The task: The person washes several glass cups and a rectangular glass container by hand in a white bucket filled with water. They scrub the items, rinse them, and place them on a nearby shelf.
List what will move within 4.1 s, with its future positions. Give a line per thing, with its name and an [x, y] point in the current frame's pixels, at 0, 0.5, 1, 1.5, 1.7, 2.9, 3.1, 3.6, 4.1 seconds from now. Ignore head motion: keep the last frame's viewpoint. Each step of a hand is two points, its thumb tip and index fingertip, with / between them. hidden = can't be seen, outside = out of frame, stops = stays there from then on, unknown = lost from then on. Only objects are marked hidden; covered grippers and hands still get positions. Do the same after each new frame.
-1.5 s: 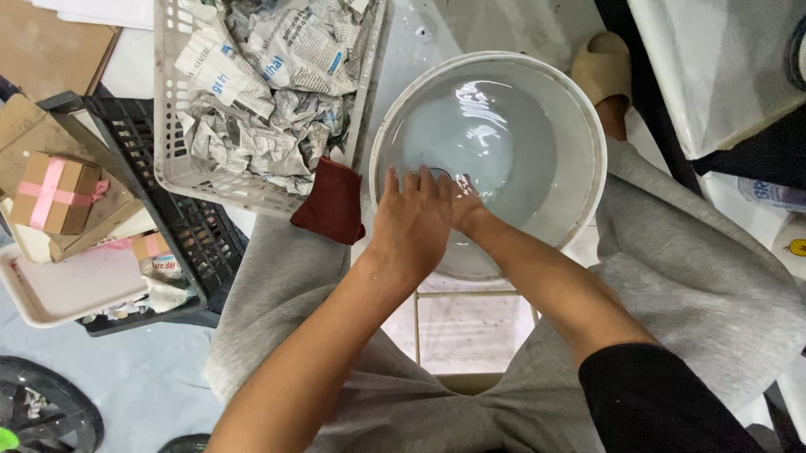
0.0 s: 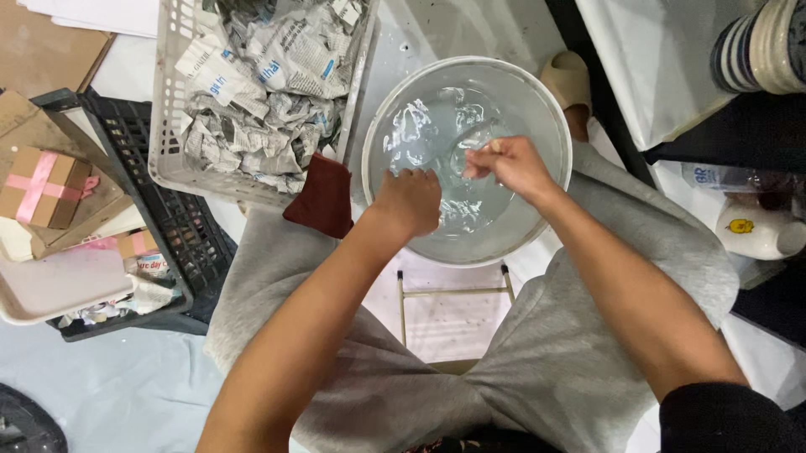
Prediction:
tall clear flared glass: [451, 170] [439, 186] [441, 181] [447, 176] [453, 174] [452, 186] [447, 192] [440, 184] [434, 183]
left hand: [429, 213]/[422, 180] [409, 211]/[410, 173] [449, 198]/[407, 204] [459, 188]/[429, 188] [452, 205]/[430, 179] [468, 201]/[425, 150] [458, 182]/[440, 171] [431, 140]/[418, 149] [416, 133]/[388, 137]
right hand: [470, 155]/[472, 169] [466, 151]/[473, 166] [466, 137]/[467, 158] [479, 141]/[477, 154] [483, 131]/[481, 148] [471, 134]/[460, 143] [462, 137]/[459, 146] [457, 147]/[444, 156] [428, 177]/[445, 167]

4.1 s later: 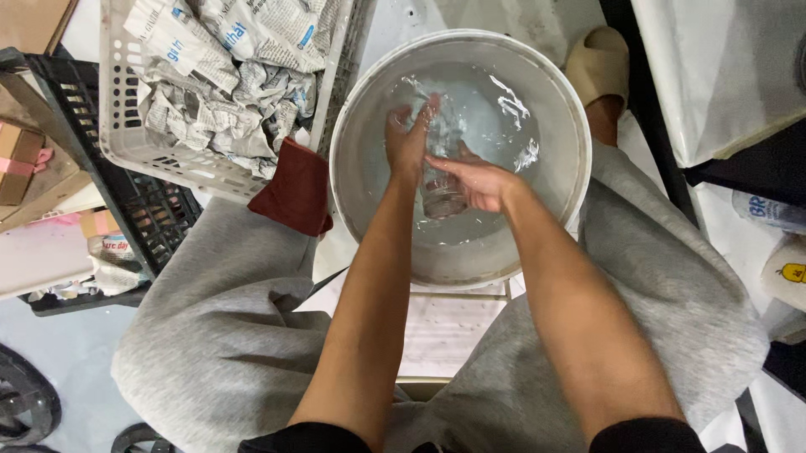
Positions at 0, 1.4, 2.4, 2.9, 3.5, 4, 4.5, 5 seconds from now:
tall clear flared glass: [441, 166] [438, 161] [442, 166] [442, 162] [446, 118] [443, 158] [461, 185] [455, 183]
left hand: [426, 105]/[395, 106] [424, 121]/[410, 141] [406, 95]/[404, 102] [441, 118]/[431, 138] [480, 137]/[419, 92] [456, 135]/[417, 122] [421, 120]/[428, 146] [438, 125]/[425, 162]
right hand: [432, 162]/[457, 148] [452, 199]/[455, 141] [432, 132]/[421, 166] [435, 185]/[449, 159] [435, 161]/[457, 123] [433, 185]/[460, 130] [440, 156]/[455, 162] [438, 188]/[444, 183]

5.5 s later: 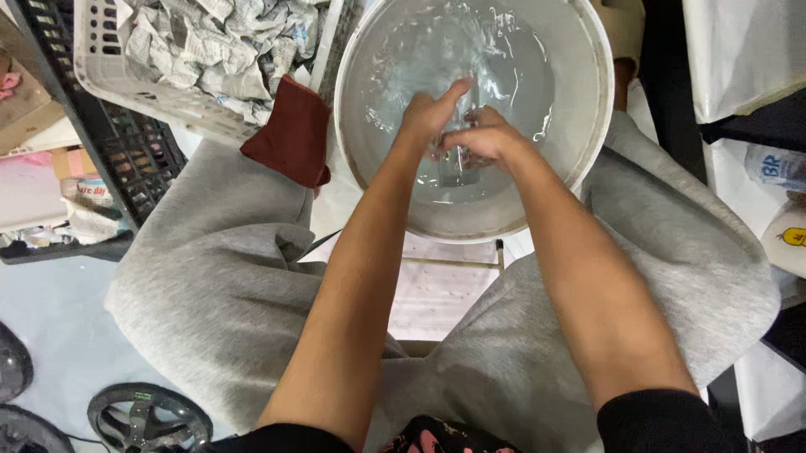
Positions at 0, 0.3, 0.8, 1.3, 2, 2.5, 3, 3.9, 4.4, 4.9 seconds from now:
tall clear flared glass: [458, 132] [463, 98] [483, 84] [489, 115] [474, 119] [483, 144] [516, 175] [499, 106] [498, 101] [503, 145]
left hand: [469, 82]/[438, 105] [484, 97]/[438, 75] [505, 111]/[468, 50] [519, 124]/[478, 76] [496, 100]/[444, 84] [481, 91]/[471, 91] [490, 83]/[530, 115] [418, 84]/[448, 100] [433, 70]/[461, 95] [481, 98]/[464, 79]
right hand: [446, 147]/[462, 125] [450, 146]/[478, 100] [460, 141]/[499, 75] [466, 164]/[512, 116] [469, 168]/[518, 103] [455, 209]/[499, 111] [488, 219]/[525, 133] [476, 143]/[542, 66] [466, 136]/[536, 68] [478, 192]/[522, 115]

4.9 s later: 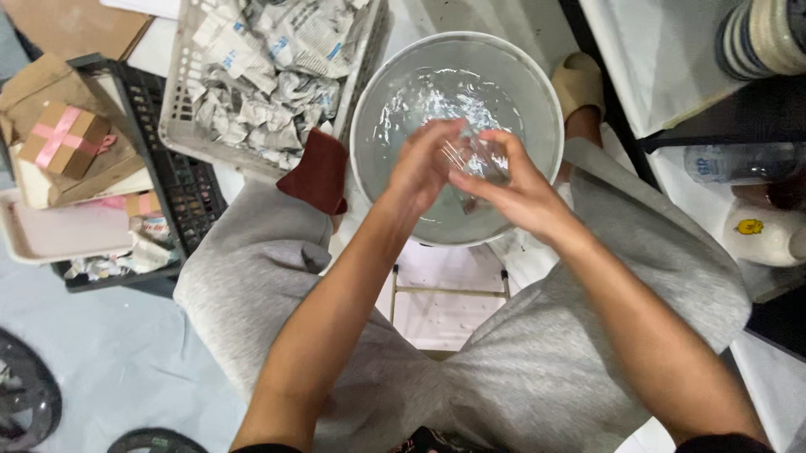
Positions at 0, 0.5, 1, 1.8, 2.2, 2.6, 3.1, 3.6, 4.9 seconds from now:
tall clear flared glass: [471, 157] [460, 164] [449, 172] [455, 156] [448, 161] [450, 166] [446, 170] [445, 160] [560, 57]
left hand: [448, 122]/[438, 117] [455, 141]/[421, 130] [464, 161]/[450, 168] [452, 148]/[458, 177] [456, 157]/[456, 176] [455, 162]/[446, 175] [455, 164]/[446, 153] [446, 144]/[450, 152] [451, 84]/[449, 82]
right hand: [453, 189]/[481, 133] [447, 193]/[438, 189] [438, 185]/[424, 191] [441, 172]/[428, 185] [429, 180]/[421, 179] [436, 179]/[422, 190] [432, 183]/[423, 187] [436, 189]/[433, 177] [492, 90]/[561, 43]

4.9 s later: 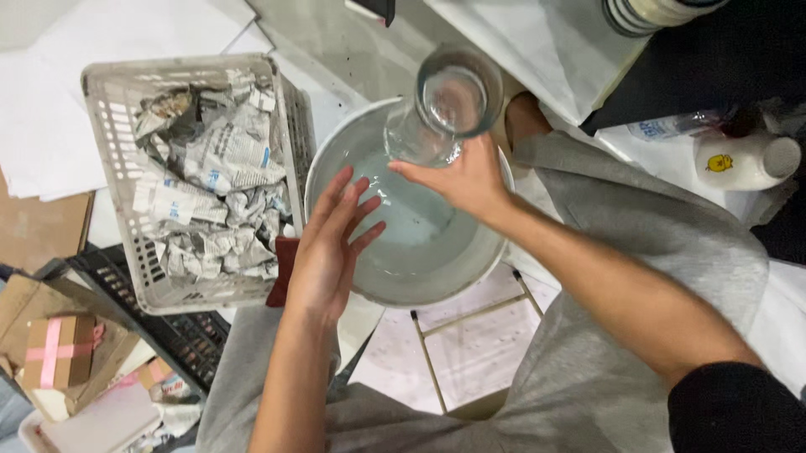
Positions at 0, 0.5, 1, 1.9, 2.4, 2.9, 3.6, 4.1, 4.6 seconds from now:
tall clear flared glass: [443, 111] [508, 45] outside outside outside stops
left hand: [351, 193]/[355, 173] [373, 217]/[379, 202] [383, 222]/[392, 207] [452, 245]/[457, 201] [460, 266]/[463, 223] [412, 279]/[411, 224] [419, 319]/[419, 260] [564, 345]/[571, 312] [547, 361]/[553, 331]

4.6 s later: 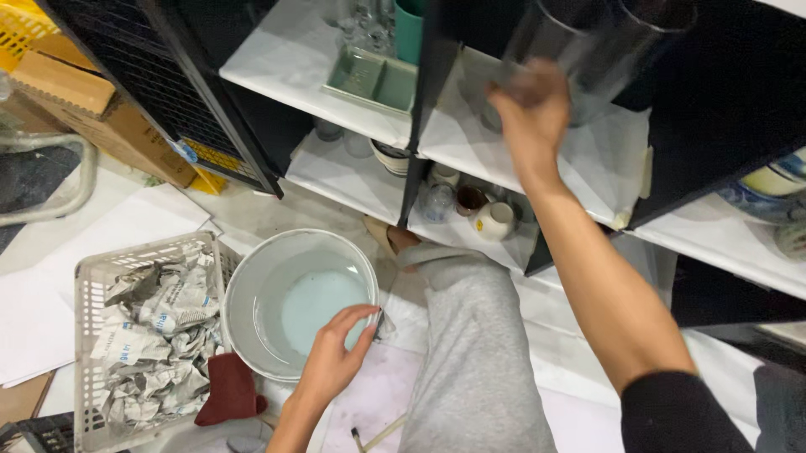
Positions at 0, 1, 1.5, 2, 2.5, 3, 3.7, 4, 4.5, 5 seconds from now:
ribbed clear glass: [542, 60] [301, 295] [300, 310] [288, 301] [309, 318] [313, 305] [312, 311] [309, 312] [308, 305] [315, 303]
left hand: [372, 326]/[375, 308] [302, 291]/[318, 285] [304, 301]/[323, 306] [316, 288]/[304, 306] [302, 316]/[332, 323] [343, 310]/[349, 311] [316, 322]/[323, 328] [321, 318]/[331, 318] [328, 321]/[341, 307] [323, 306]/[337, 296]
right hand: [493, 90]/[533, 61] [339, 326]/[332, 287] [337, 339]/[334, 297] [330, 325]/[324, 282] [335, 311]/[337, 299] [330, 285]/[340, 276] [335, 282]/[349, 296] [325, 297]/[328, 306] [313, 310]/[322, 310] [341, 314]/[339, 308]

